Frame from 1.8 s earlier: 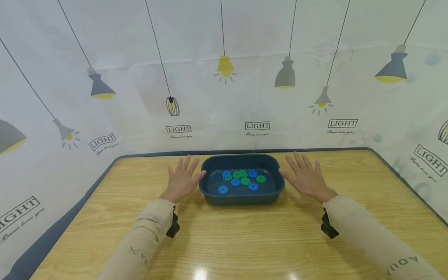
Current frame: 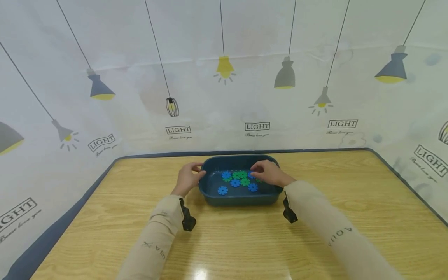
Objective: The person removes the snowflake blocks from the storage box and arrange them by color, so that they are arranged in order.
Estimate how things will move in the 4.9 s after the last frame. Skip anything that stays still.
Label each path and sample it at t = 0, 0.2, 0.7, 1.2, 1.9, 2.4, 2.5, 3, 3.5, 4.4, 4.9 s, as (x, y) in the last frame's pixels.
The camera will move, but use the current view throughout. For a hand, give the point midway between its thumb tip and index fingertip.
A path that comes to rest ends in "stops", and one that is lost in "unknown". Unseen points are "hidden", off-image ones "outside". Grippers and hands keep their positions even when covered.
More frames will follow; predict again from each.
blue snowflake block: (253, 187) (253, 187) (253, 187) (251, 188) (251, 189) (251, 188) (252, 187) (249, 184) (252, 183) (239, 205) (224, 227)
right hand: (251, 171) (249, 175) (251, 182) (251, 184) (251, 187) (253, 184) (253, 182) (249, 180) (251, 178) (239, 198) (224, 219)

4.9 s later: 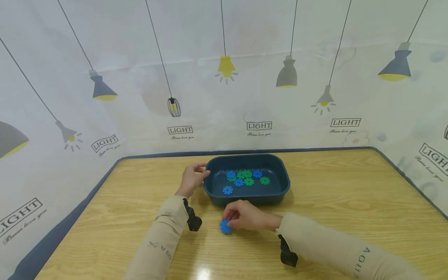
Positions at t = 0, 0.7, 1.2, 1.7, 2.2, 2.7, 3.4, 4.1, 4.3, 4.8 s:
blue snowflake block: (226, 226) (216, 223) stops
right hand: (226, 218) (218, 216) (217, 216) (219, 214) (226, 211) (230, 184) (226, 178) (227, 183) (227, 186) (228, 188)

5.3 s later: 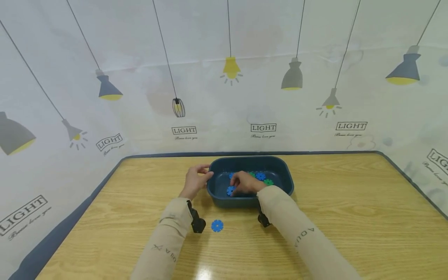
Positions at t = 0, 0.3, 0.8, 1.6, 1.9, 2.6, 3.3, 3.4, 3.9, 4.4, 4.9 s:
blue snowflake block: (231, 191) (231, 189) (232, 187) (244, 188) (245, 192) (237, 224) (232, 225) stops
right hand: (232, 188) (233, 185) (233, 182) (245, 182) (245, 186) (236, 217) (232, 217) (232, 218) (232, 218) (235, 216) (244, 202)

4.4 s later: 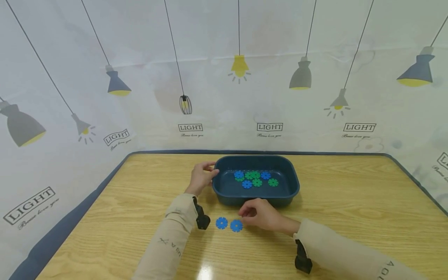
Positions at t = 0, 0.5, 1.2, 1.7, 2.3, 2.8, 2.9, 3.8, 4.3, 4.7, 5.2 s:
blue snowflake block: (266, 176) (266, 176) (266, 176) (266, 176) (266, 176) (264, 176) (264, 177) (264, 180) (264, 180) (262, 181) (259, 184)
right hand: (240, 214) (250, 201) (263, 172) (263, 169) (261, 169) (262, 172) (261, 173) (261, 177) (261, 177) (260, 177) (258, 179)

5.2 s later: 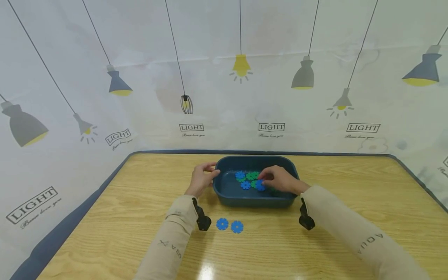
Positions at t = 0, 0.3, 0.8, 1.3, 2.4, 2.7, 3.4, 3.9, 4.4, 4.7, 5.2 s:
blue snowflake block: (260, 185) (257, 185) (255, 193) (253, 222) (249, 221) (247, 222) (252, 228) stops
right hand: (259, 179) (256, 179) (255, 187) (252, 214) (246, 214) (246, 215) (251, 215) (252, 181) (246, 167) (245, 170) (243, 176)

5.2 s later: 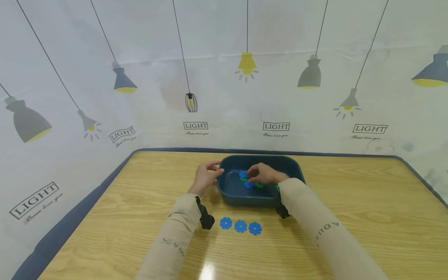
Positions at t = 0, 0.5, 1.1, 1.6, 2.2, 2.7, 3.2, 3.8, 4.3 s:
blue snowflake block: (249, 184) (248, 185) (247, 185) (248, 186) (249, 183) (255, 176) (267, 186) (274, 223) (273, 229)
right hand: (247, 176) (249, 181) (248, 182) (248, 183) (248, 178) (253, 171) (265, 180) (270, 214) (270, 222)

